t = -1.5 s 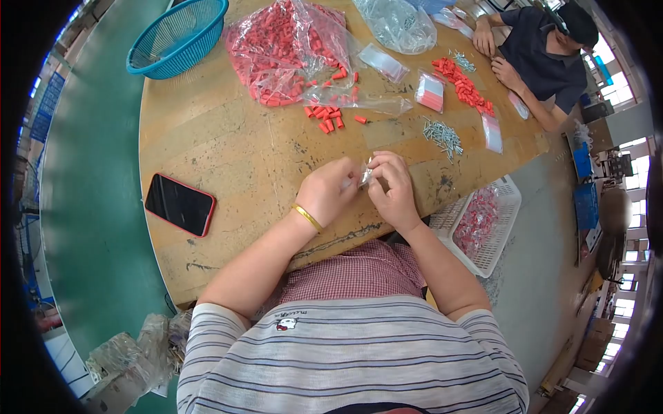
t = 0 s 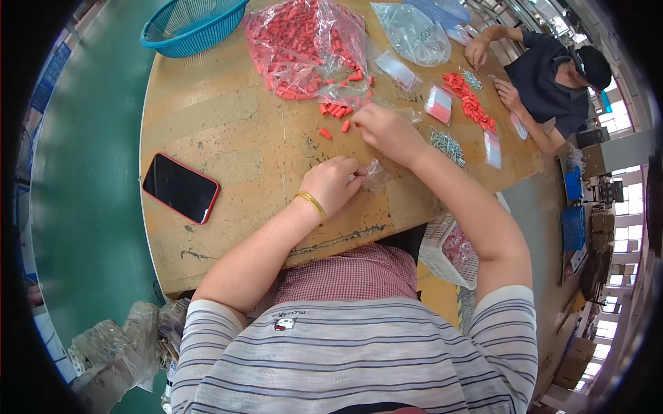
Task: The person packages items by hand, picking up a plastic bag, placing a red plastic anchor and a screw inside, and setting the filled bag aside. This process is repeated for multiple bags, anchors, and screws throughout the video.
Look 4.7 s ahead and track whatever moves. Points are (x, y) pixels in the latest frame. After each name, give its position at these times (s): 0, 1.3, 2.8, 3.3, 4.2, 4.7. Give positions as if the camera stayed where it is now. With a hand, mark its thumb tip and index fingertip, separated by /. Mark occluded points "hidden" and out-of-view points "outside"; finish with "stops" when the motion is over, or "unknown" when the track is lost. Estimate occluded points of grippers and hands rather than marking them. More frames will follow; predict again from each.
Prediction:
stack of small clear zip bags: hidden hidden hidden (352, 176) (346, 198) (352, 192)
left hand: (358, 178)/(359, 174) (368, 187)/(368, 183) (372, 185)/(373, 181) (377, 181)/(375, 178) (368, 166)/(377, 165) (364, 158)/(378, 156)
right hand: (365, 130)/(358, 122) (440, 149)/(437, 142) (396, 180)/(395, 165) (395, 182)/(394, 180) (501, 217)/(498, 217) (392, 182)/(390, 173)

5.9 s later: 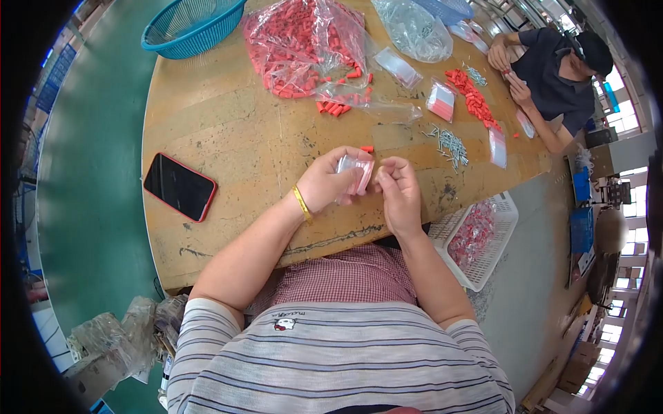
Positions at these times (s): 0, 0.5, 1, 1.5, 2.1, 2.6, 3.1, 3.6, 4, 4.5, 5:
stack of small clear zip bags: (354, 173) (354, 178) (351, 177) (349, 178) (345, 168) (341, 174) (345, 176) (344, 176) (347, 179) (341, 175) (339, 168)
red plastic anchor: (367, 149) (367, 149) (367, 149) (367, 149) (367, 149) (367, 149) (367, 149) (367, 149) (367, 149) (371, 144) (376, 138)
red plastic anchor: (362, 153) (362, 153) (362, 153) (362, 153) (362, 153) (362, 153) (362, 153) (362, 153) (362, 153) (361, 152) (372, 140)
left hand: (361, 172)/(367, 159) (372, 183)/(373, 169) (369, 184)/(370, 168) (369, 184)/(370, 164) (360, 175)/(364, 172) (359, 180)/(356, 176) (364, 185)/(349, 181) (362, 183)/(354, 178) (356, 179)/(360, 169) (351, 183)/(347, 174) (344, 174)/(342, 165)
right hand: (381, 174)/(382, 163) (369, 179)/(367, 173) (377, 175)/(375, 169) (370, 183)/(369, 178) (376, 174)/(372, 169) (372, 178)/(370, 174) (372, 178)/(374, 167) (369, 179)/(373, 178) (371, 178)/(375, 180) (370, 156)/(371, 148) (373, 146)/(369, 135)

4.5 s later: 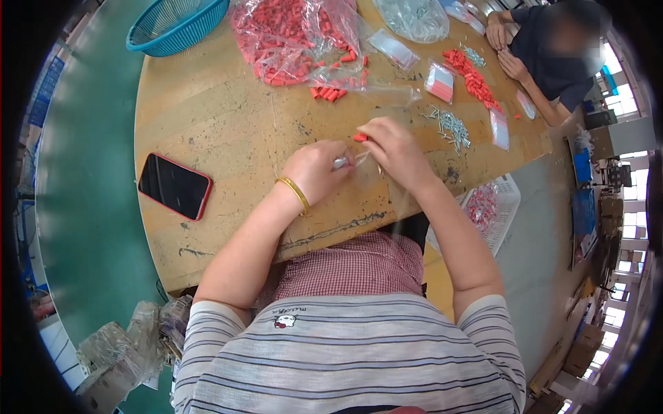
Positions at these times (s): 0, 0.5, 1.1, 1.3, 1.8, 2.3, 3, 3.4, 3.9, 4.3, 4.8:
stack of small clear zip bags: (340, 162) (338, 156) (344, 163) (347, 165) (353, 172) (354, 172) (356, 174) (354, 170) (351, 166) (355, 170) (341, 157)
small clear zip bag: (362, 164) (355, 154) (360, 170) (362, 169) (374, 166) (373, 167) (375, 170) (373, 174) (370, 161) (370, 169) (373, 168)
red plastic anchor: (370, 128) (374, 122) (368, 154) (369, 157) (371, 165) (372, 165) (376, 165) (373, 164) (370, 161) (373, 166) (377, 172)
red plastic anchor: (359, 138) (368, 124) (365, 157) (366, 160) (367, 167) (367, 168) (371, 169) (369, 167) (365, 165) (367, 168) (370, 172)
small silver screws: hidden hidden hidden hidden hidden hidden (395, 151) (388, 154) (380, 158) (374, 162) (364, 177)
left hand: (350, 170)/(346, 161) (343, 161)/(340, 152) (352, 165)/(349, 161) (356, 167)/(354, 160) (360, 169)/(356, 165) (361, 171)/(358, 167) (362, 173)/(359, 168) (366, 176)/(360, 170) (356, 165)/(355, 160) (359, 171)/(360, 167) (363, 159)/(360, 153)
right hand: (369, 141)/(369, 133) (371, 130)/(367, 119) (370, 161)/(362, 150) (372, 166)/(362, 151) (400, 140)/(399, 132) (435, 117)/(435, 117) (394, 155)/(393, 150) (387, 169)/(379, 157) (382, 191)/(378, 182) (382, 163)/(380, 157) (387, 162)/(385, 157)

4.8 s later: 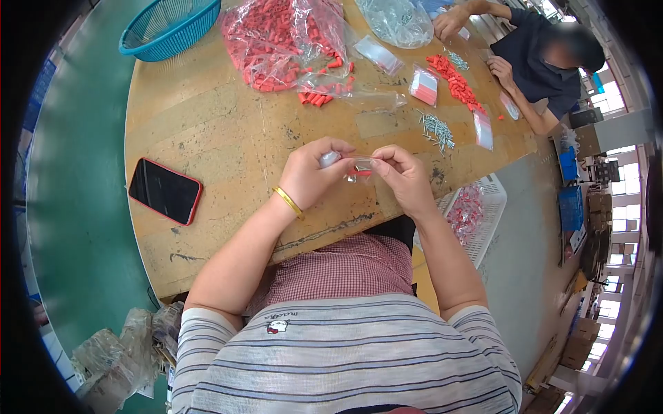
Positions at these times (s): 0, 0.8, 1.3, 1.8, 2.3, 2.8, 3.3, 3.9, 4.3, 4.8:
stack of small clear zip bags: (329, 159) (342, 175) (339, 178) (328, 170) (327, 161) (328, 163) (334, 171) (333, 170) (343, 176) (339, 174)
small clear zip bag: (360, 170) (384, 188) hidden hidden hidden hidden hidden hidden hidden hidden
small clear zip bag: hidden hidden hidden (357, 162) (360, 164) (358, 171) (359, 177) (355, 174) (356, 161) (358, 173)
red plastic anchor: (365, 173) (387, 195) hidden hidden hidden hidden hidden hidden hidden hidden
red plastic anchor: (357, 173) (383, 195) hidden hidden hidden hidden hidden hidden hidden hidden
left hand: (351, 160)/(348, 155) (361, 179)/(364, 172) (358, 172)/(365, 153) (348, 164)/(356, 147) (348, 164)/(342, 161) (349, 170)/(346, 171) (353, 176)/(342, 172) (350, 171)/(345, 166) (347, 174)/(350, 167) (343, 177)/(343, 171)
right hand: (374, 163)/(372, 159) (403, 185)/(402, 185) (474, 185)/(473, 179) (372, 161)/(368, 160) (374, 160)/(373, 161) (365, 170)/(363, 168) (363, 170)/(363, 171) (360, 171)/(364, 171) (363, 167)/(367, 170) (333, 110)/(328, 103)

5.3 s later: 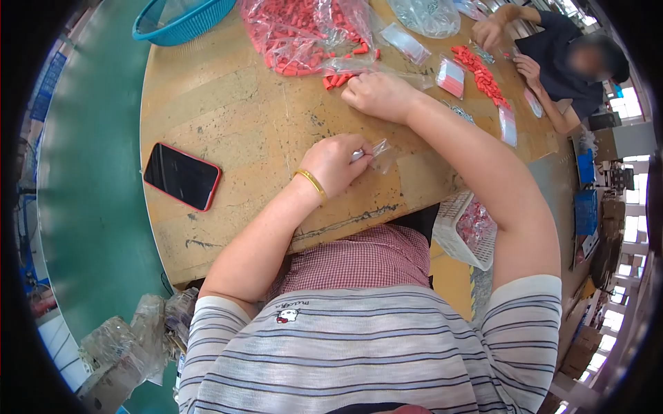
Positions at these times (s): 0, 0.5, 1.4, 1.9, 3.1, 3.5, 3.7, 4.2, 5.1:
stack of small clear zip bags: (357, 154) (358, 155) (355, 151) (359, 150) (348, 140) (342, 137) (339, 134) (350, 148) (365, 165)
small clear zip bag: (381, 155) (384, 156) (381, 151) (374, 144) (382, 150) (382, 143) (380, 143) (390, 160) (387, 154)
red plastic anchor: hidden hidden (370, 127) (369, 143) (380, 153) (379, 150) (379, 152) (391, 165) (391, 164)
red plastic anchor: hidden hidden (364, 98) (381, 115) (389, 153) (389, 147) (390, 150) (400, 164) (399, 162)
left hand: (366, 158)/(365, 153) (365, 159)/(365, 153) (361, 153)/(359, 148) (364, 148)/(359, 145) (371, 143)/(367, 140) (367, 138)/(364, 141) (365, 134)/(364, 139) (372, 153)/(371, 155) (378, 162)/(379, 154)
right hand: (361, 98)/(359, 94) (383, 82)/(376, 77) (378, 128)/(374, 120) (390, 121)/(384, 113) (393, 139)/(390, 136) (405, 129)/(397, 127) (397, 139)/(387, 137) (397, 148)/(393, 148) (391, 150)/(390, 160)

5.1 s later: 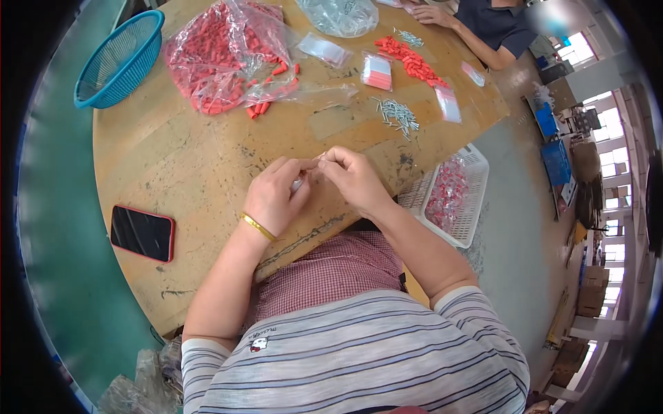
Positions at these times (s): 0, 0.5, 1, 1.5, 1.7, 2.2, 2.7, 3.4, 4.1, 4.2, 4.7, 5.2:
stack of small clear zip bags: (296, 185) (297, 184) (299, 184) (302, 186) (304, 185) (297, 180) (290, 176) (282, 178) (288, 181) (286, 183) (296, 183) (270, 163)
small clear zip bag: (316, 169) (323, 173) (324, 173) (323, 174) (321, 177) (321, 179) (325, 177) (321, 180) (415, 183) hidden hidden hidden
red plastic anchor: (323, 177) (323, 177) (324, 177) (324, 177) (322, 179) (327, 181) (332, 183) (326, 185) (415, 190) hidden hidden hidden
red plastic anchor: (330, 174) (330, 173) (330, 172) (328, 172) (325, 176) (330, 178) (334, 179) (330, 188) (420, 190) hidden hidden hidden
small silver screws: hidden hidden (381, 119) (345, 139) (321, 164) (321, 176) (322, 188) (319, 191) hidden hidden hidden hidden
left hand: (308, 179)/(307, 171) (308, 182)/(307, 174) (308, 182)/(305, 178) (309, 185)/(308, 181) (308, 185)/(308, 180) (310, 188)/(309, 182) (309, 174)/(309, 166) (307, 176)/(307, 173) (312, 175)/(316, 160) (297, 169)/(307, 151) (313, 177)/(317, 152) (293, 158)/(289, 147)
right hand: (320, 163)/(323, 173) (408, 113)/(408, 106) (382, 117)/(382, 114) (347, 138)/(345, 133) (327, 166)/(325, 157) (332, 177)/(323, 171) (334, 171)/(332, 167) (329, 167)/(327, 164) (426, 177)/(424, 178) (469, 182)/(467, 179) (321, 168)/(315, 170) (331, 152)/(326, 160)

